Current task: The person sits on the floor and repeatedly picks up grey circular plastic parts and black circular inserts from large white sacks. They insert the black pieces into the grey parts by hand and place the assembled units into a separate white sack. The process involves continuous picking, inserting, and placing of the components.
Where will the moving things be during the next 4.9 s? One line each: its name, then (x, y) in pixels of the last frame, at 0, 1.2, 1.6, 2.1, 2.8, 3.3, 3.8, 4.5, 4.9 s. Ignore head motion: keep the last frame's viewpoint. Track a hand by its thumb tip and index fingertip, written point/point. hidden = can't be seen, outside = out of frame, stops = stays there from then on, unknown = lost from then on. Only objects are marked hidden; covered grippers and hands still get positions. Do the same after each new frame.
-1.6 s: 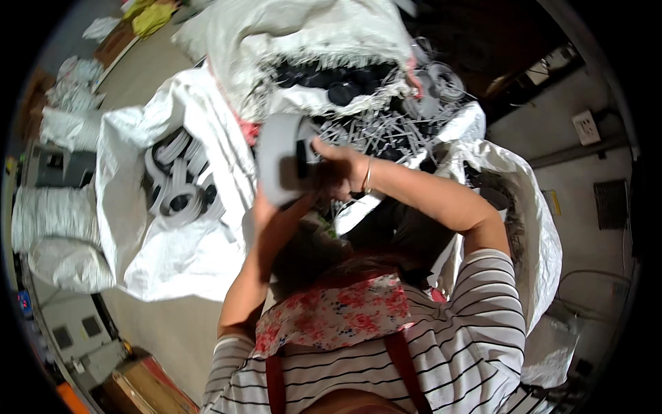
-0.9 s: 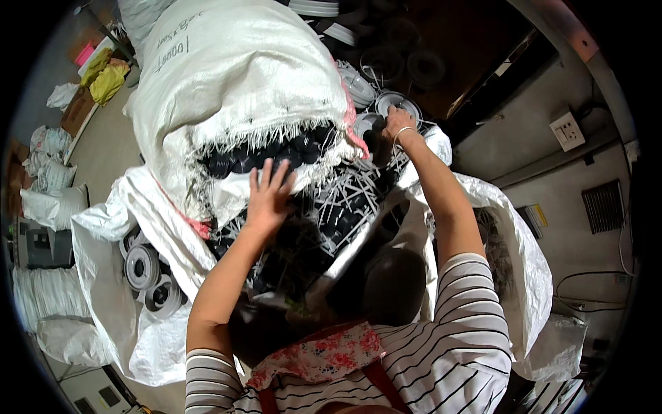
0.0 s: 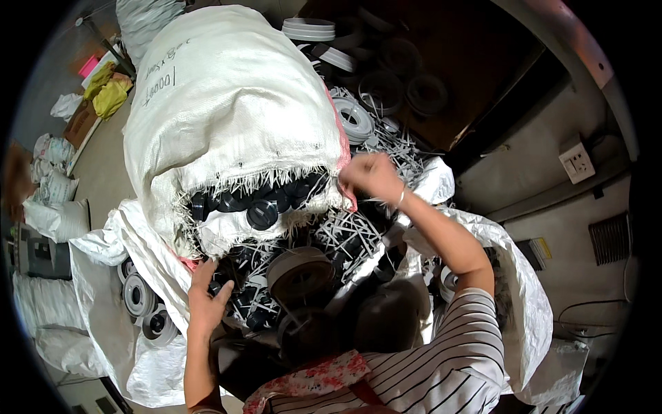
grey circular plastic part: (351, 120) (356, 231) (350, 239) (350, 239) (350, 239) (350, 239) (350, 239) hidden hidden
grey circular plastic part: (335, 58) (335, 58) (332, 57) (350, 67) (346, 213) hidden hidden (270, 329) (270, 329)
grey circular plastic part: hidden hidden hidden hidden (400, 167) (400, 167) (362, 222) (355, 234) (355, 234)
grey circular plastic part: hidden hidden hidden hidden (392, 128) (398, 128) (371, 173) (371, 183) (371, 183)
grey circular plastic part: hidden hidden hidden hidden (376, 95) (376, 95) (376, 95) (376, 93) (386, 106)
left hand: (231, 284)/(217, 263) (231, 275)/(225, 259) (231, 273)/(223, 257) (228, 274)/(220, 258) (236, 274)/(228, 257) (235, 272)/(226, 258) (236, 272)/(228, 257) (233, 270)/(226, 256) (228, 273)/(222, 260)
right hand: (347, 179)/(349, 180) (341, 211)/(341, 202) (341, 76)/(357, 49) (353, 81)/(369, 53) (359, 255)/(367, 217) (408, 116)/(420, 111) (381, 169)/(371, 169) (358, 102)/(377, 99) (357, 104)/(375, 105)

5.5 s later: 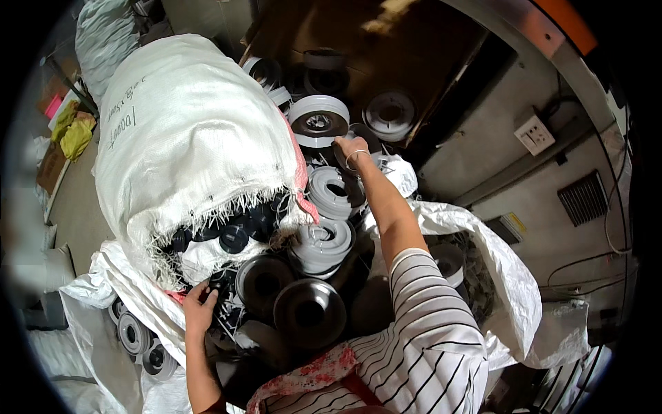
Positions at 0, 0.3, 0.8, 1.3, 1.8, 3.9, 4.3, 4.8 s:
grey circular plastic part: (318, 120) (324, 128) (246, 306) (235, 301) (211, 315) (213, 356) (212, 358) (204, 357)
grey circular plastic part: (358, 147) (363, 148) (253, 227) (263, 242) stops
grey circular plastic part: (390, 115) (390, 115) (390, 115) (365, 150) (321, 209) (295, 330) stops
left hand: (215, 292)/(207, 282) (218, 295)/(209, 283) (181, 302)/(188, 284) (217, 317)/(209, 304) (212, 327)/(209, 315) (199, 385)/(202, 372) (208, 398)/(203, 380) (213, 413)/(202, 395)
right hand: (338, 140)/(351, 142) (335, 148)/(344, 148) (274, 263)/(262, 235) (348, 172)/(363, 155) (342, 257)/(334, 232) (233, 378)/(204, 372) (227, 385)/(200, 380) (215, 401)/(194, 386)

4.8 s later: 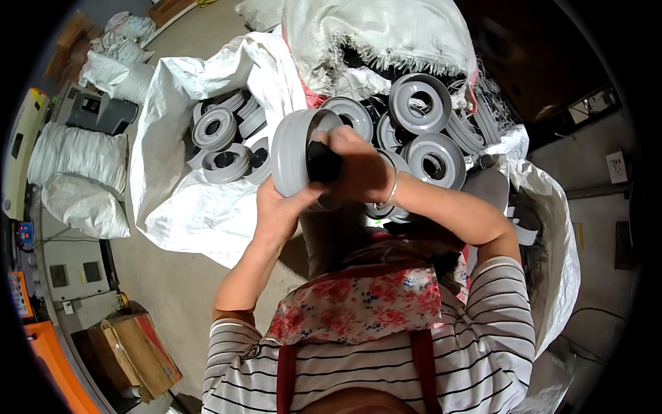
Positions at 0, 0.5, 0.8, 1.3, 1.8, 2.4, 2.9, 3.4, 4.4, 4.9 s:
grey circular plastic part: (345, 118) (345, 118) (345, 118) (345, 118) (345, 118) (344, 127) (317, 99) (325, 150) (326, 153) (202, 133)
grey circular plastic part: (307, 159) (298, 155) (314, 154) (318, 150) (307, 148) (190, 120) stops
black circular insert: (323, 162) (317, 151) hidden hidden hidden (192, 124) (192, 124) (192, 124) (192, 124) hidden
black circular insert: hidden hidden hidden hidden hidden hidden (370, 96) (339, 150) (240, 135) (198, 132)
left hand: (316, 186)/(311, 166) (313, 188)/(302, 169) (329, 203)/(312, 165) (297, 200)/(298, 152) (301, 198)/(294, 154) (331, 139)/(338, 131) (332, 121)/(325, 105) (321, 160)/(318, 145) (325, 211)/(326, 175) (255, 154)/(224, 132)
right hand: (318, 183)/(317, 147) (315, 169)/(310, 138) (323, 148)/(308, 145) (326, 141)/(308, 141) (309, 135)/(298, 131) (356, 65)/(355, 63) (377, 84)/(377, 79) (344, 170)/(329, 127) (334, 138)/(320, 142) (393, 112)/(416, 91)

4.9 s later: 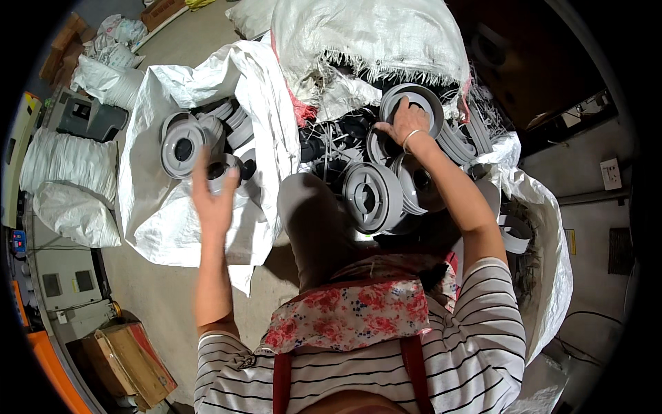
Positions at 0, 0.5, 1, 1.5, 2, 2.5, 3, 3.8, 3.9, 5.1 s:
grey circular plastic part: (370, 198) (370, 198) (370, 198) (370, 198) (370, 198) (370, 198) (375, 196) (331, 159) (334, 157) (334, 187)
grey circular plastic part: (188, 148) (181, 163) stops
grey circular plastic part: (411, 112) (303, 149) (307, 153) (319, 164) (317, 169) (336, 156) (202, 123) (220, 148) stops
black circular insert: hidden hidden (351, 107) (331, 160) (334, 164) (266, 141) (199, 124) (217, 152) stops
black circular insert: hidden hidden hidden hidden hidden hidden hidden (392, 104) (377, 118) (346, 190)
left hand: (241, 172)/(210, 148) (299, 149)/(310, 149) (303, 153)/(317, 158) (306, 174)/(314, 162) (328, 198)/(319, 173) (318, 214)/(306, 163) (305, 190)/(261, 134) (308, 157)/(322, 158) (311, 157)/(330, 160) (334, 192)/(337, 181)
right hand: (383, 124)/(407, 102) (338, 150)/(336, 136) (355, 125)/(361, 119) (334, 183)/(327, 144) (331, 185)/(331, 151) (341, 143)/(332, 155) (368, 183)/(383, 167) (402, 99)/(404, 95) (385, 110)/(386, 107) (361, 205)/(340, 178)

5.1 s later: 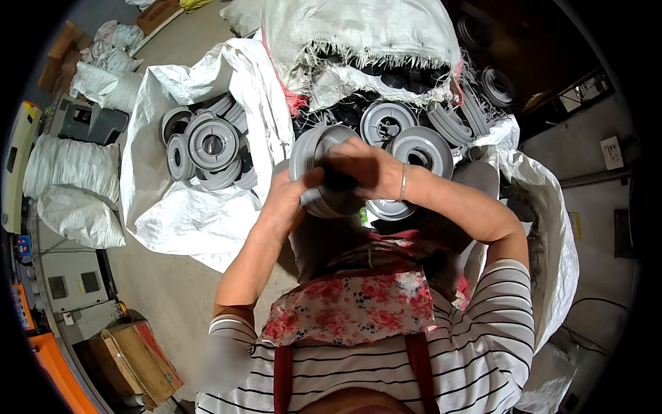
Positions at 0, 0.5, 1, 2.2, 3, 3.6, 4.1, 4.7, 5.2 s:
grey circular plastic part: (326, 171) (205, 114) (218, 155) stops
grey circular plastic part: (391, 202) (391, 202) (391, 202) (391, 202) (391, 202) (391, 202) (363, 157) (320, 145) (327, 154)
grey circular plastic part: (420, 156) (420, 162) (352, 130) (322, 153) (332, 150) (332, 153) (204, 117) stops
black circular insert: (339, 174) (278, 163) (217, 154) stops
black circular insert: hidden hidden hidden (335, 156) (314, 141) (317, 148) (196, 105) stops
black circular insert: hidden hidden hidden hidden hidden hidden hidden (366, 95) (338, 156)
left hand: (321, 172)/(325, 162) (269, 148)/(202, 117) (332, 152)/(330, 132) (316, 170)/(321, 155) (338, 193)/(335, 162) (298, 198)/(312, 168) (364, 192)/(380, 168) (309, 142)/(318, 145) (309, 157)/(321, 152)
right hand: (353, 186)/(329, 159) (413, 159)/(413, 125) (364, 123)/(372, 107) (334, 171)/(328, 142) (341, 143)/(327, 138) (349, 125)/(334, 138) (385, 151)/(390, 130) (361, 110)/(366, 81) (343, 166)/(329, 139)

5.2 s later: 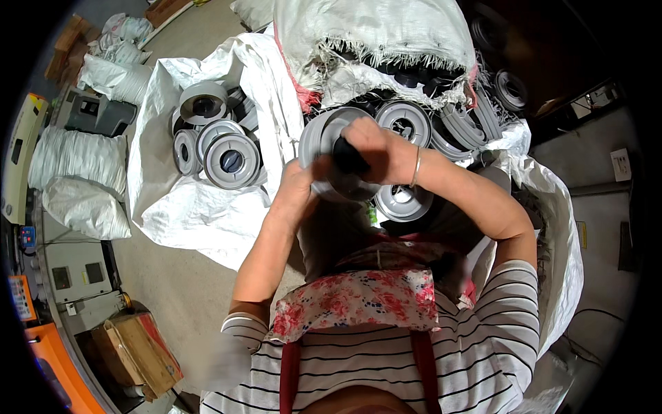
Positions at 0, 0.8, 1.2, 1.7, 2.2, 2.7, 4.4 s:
grey circular plastic part: (339, 153) (343, 150) (187, 126) (177, 170) stops
grey circular plastic part: (402, 125) (402, 125) (398, 132) (361, 123) (347, 133) (336, 157) (223, 82)
black circular insert: (350, 155) (328, 146) (258, 153) (177, 168) stops
black circular insert: hidden hidden hidden (432, 89) (354, 129) (345, 160) (212, 93)
left hand: (322, 156)/(334, 151) (328, 200)/(331, 163) (321, 176)/(324, 133) (356, 160)/(347, 127) (320, 138)/(334, 133) (319, 158)/(328, 153) (280, 125)/(209, 89)
right hand: (356, 166)/(343, 139) (362, 132)/(340, 140) (385, 116)/(380, 108) (425, 90)/(426, 86) (351, 121)/(356, 112) (351, 173)/(337, 143) (394, 172)/(404, 155)

